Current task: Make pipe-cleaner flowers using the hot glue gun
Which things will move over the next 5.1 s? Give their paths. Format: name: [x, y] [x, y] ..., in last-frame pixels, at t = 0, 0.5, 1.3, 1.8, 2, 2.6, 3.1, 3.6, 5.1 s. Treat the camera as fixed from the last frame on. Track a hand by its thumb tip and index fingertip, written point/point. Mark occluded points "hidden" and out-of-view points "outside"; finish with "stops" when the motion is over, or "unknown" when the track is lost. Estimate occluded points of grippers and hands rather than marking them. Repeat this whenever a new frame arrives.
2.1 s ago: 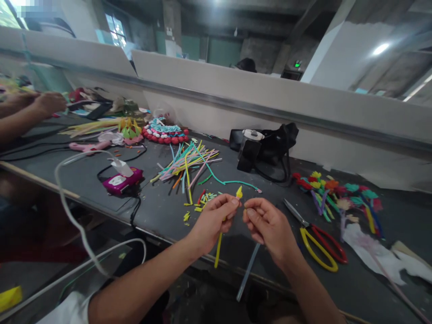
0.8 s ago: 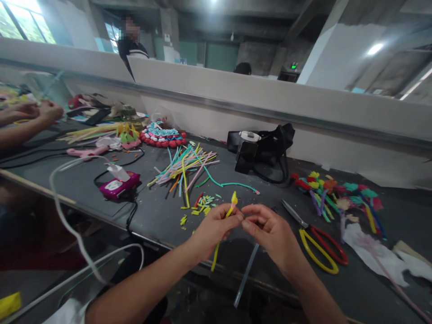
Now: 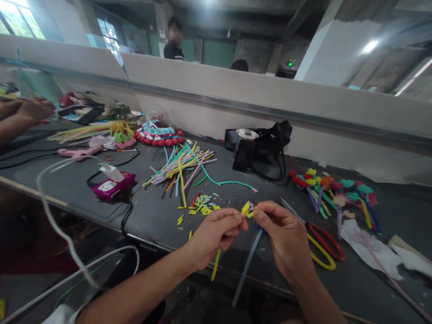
yellow pipe-cleaner flower with stem: [228, 232] [230, 232] [228, 229] [230, 228] [231, 230] [231, 230] [228, 227] [229, 227] [213, 216]
left hand: [245, 214]/[245, 230] [247, 217]/[248, 233] [246, 218]/[248, 231] [245, 217]/[246, 227] [245, 219]/[247, 228] [246, 220]/[249, 229] [242, 215]/[245, 226] [243, 216]/[245, 227] [226, 195]/[225, 201]

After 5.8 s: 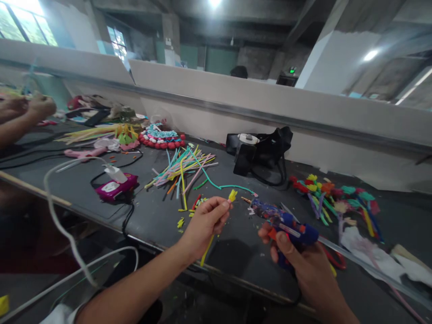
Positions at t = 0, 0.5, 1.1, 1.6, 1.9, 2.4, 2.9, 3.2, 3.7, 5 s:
yellow pipe-cleaner flower with stem: [217, 223] [219, 225] [219, 225] [220, 226] [220, 226] [218, 223] [206, 210] [210, 215] [212, 219] [219, 221]
blue hot glue gun: [287, 227] [284, 229] [284, 229] [284, 229] [285, 229] [287, 230] [263, 231] [260, 236] stops
short yellow pipe-cleaner piece: hidden hidden hidden hidden hidden hidden hidden hidden [228, 215] [238, 212]
left hand: [230, 202]/[231, 210] [234, 205]/[234, 212] [235, 206]/[234, 214] [235, 205]/[234, 214] [235, 206]/[234, 215] [231, 202]/[231, 210] [213, 191]/[215, 196] [220, 194]/[221, 199] [227, 197]/[227, 204] [237, 205]/[230, 212]
right hand: [276, 232]/[265, 232] [272, 239]/[264, 238] [272, 237]/[265, 239] [271, 239]/[266, 237] [272, 240]/[268, 237] [273, 234]/[276, 225] [267, 241]/[269, 233] [249, 221]/[245, 219] [233, 218]/[230, 220] [241, 229]/[238, 214]

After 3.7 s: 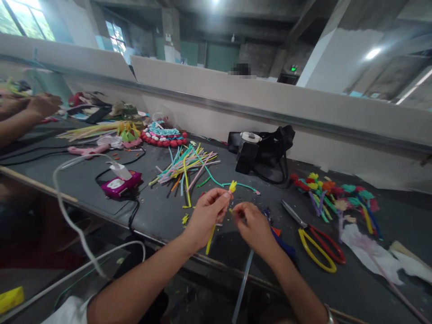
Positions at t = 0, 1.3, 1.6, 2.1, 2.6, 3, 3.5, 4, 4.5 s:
yellow pipe-cleaner flower with stem: [218, 214] [225, 217] [229, 222] [232, 228] [234, 229] [234, 229] [236, 225] [238, 224] [231, 225]
short yellow pipe-cleaner piece: [232, 212] [243, 208] [250, 211] [255, 211] [255, 211] [255, 212] hidden hidden hidden
left hand: [233, 194]/[232, 200] [242, 201]/[235, 208] [249, 207]/[242, 215] [249, 208]/[247, 222] [250, 213]/[248, 227] [251, 215]/[249, 228] [252, 215]/[254, 223] [253, 217]/[254, 220] [247, 209]/[243, 213]
right hand: [237, 214]/[234, 216] [245, 224]/[242, 210] [256, 213]/[252, 214] [263, 213]/[261, 218] [262, 213]/[259, 219] [261, 214]/[260, 220] [269, 217]/[266, 210] [268, 221]/[268, 209] [270, 214]/[269, 206]

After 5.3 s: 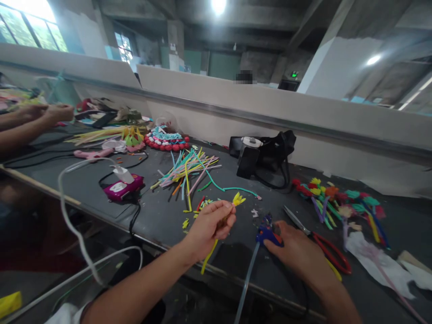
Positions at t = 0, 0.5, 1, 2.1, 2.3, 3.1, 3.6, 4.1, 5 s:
yellow pipe-cleaner flower with stem: [221, 229] [220, 226] [221, 227] [221, 229] [221, 229] [219, 225] [209, 215] [212, 214] [218, 222]
blue hot glue gun: [267, 234] [274, 225] [292, 228] [285, 228] [286, 228] [265, 233] [257, 235] [262, 237] [262, 237]
left hand: [235, 204]/[234, 213] [232, 203]/[233, 210] [233, 204]/[233, 211] [237, 204]/[235, 214] [237, 204]/[235, 214] [231, 201]/[231, 210] [220, 193]/[220, 200] [223, 191]/[222, 198] [233, 200]/[230, 206]
right hand: [269, 238]/[273, 231] [278, 235]/[274, 230] [284, 228]/[270, 233] [275, 233]/[273, 241] [274, 233]/[274, 244] unknown

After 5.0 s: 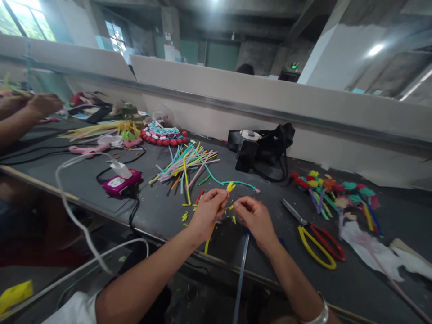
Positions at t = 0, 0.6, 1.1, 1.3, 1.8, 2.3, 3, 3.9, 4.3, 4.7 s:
yellow pipe-cleaner flower with stem: [217, 214] [228, 218] [232, 223] [232, 223] [232, 224] [231, 223] [227, 220] [218, 210] [216, 214] [227, 217]
short yellow pipe-cleaner piece: [232, 207] [238, 207] [250, 200] [249, 199] [249, 201] hidden hidden hidden hidden hidden
short yellow pipe-cleaner piece: hidden hidden hidden hidden hidden hidden hidden [234, 219] [233, 215] [240, 212]
left hand: [231, 193]/[228, 199] [241, 196]/[236, 203] [245, 201]/[241, 209] [246, 203]/[243, 210] [246, 203]/[241, 211] [246, 205]/[241, 211] [240, 199]/[236, 206] [228, 188]/[228, 195] [230, 192]/[229, 201] [242, 202]/[237, 212]
right hand: [236, 203]/[234, 209] [243, 205]/[241, 209] [258, 200]/[255, 203] [256, 199]/[254, 204] [255, 200]/[253, 204] [255, 200]/[254, 205] [271, 200]/[268, 199] [240, 218]/[237, 216] [238, 217]/[235, 220] [241, 212]/[239, 220]

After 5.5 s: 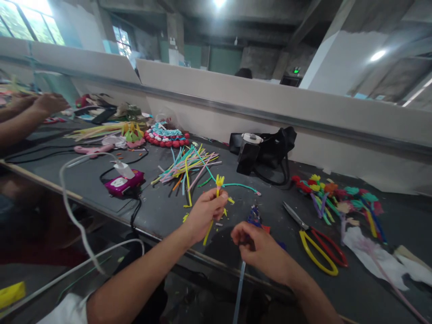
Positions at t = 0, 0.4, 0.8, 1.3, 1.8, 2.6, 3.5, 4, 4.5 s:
yellow pipe-cleaner flower with stem: [215, 208] [224, 216] [222, 211] [225, 214] [228, 219] [224, 221] [221, 216] [224, 221] [224, 219]
blue hot glue gun: [257, 225] [257, 225] [257, 225] [257, 225] [257, 225] [259, 229] [291, 218] [274, 222] [273, 222]
short yellow pipe-cleaner piece: [231, 201] [241, 213] [239, 210] [246, 211] [239, 215] [234, 211] [232, 209] [236, 211] [235, 210]
left hand: [233, 197]/[227, 202] [244, 208]/[237, 214] [239, 204]/[234, 209] [240, 204]/[239, 212] [242, 206]/[243, 216] [238, 201]/[239, 211] [235, 198]/[238, 208] [240, 199]/[239, 205] [240, 198]/[234, 204]
right hand: [240, 246]/[234, 241] [243, 215]/[241, 213] [253, 212]/[254, 225] [250, 213]/[247, 215] [243, 217]/[243, 222] [267, 236]/[264, 231] [282, 224]/[267, 229] [261, 233]/[260, 225] [258, 230]/[257, 225]

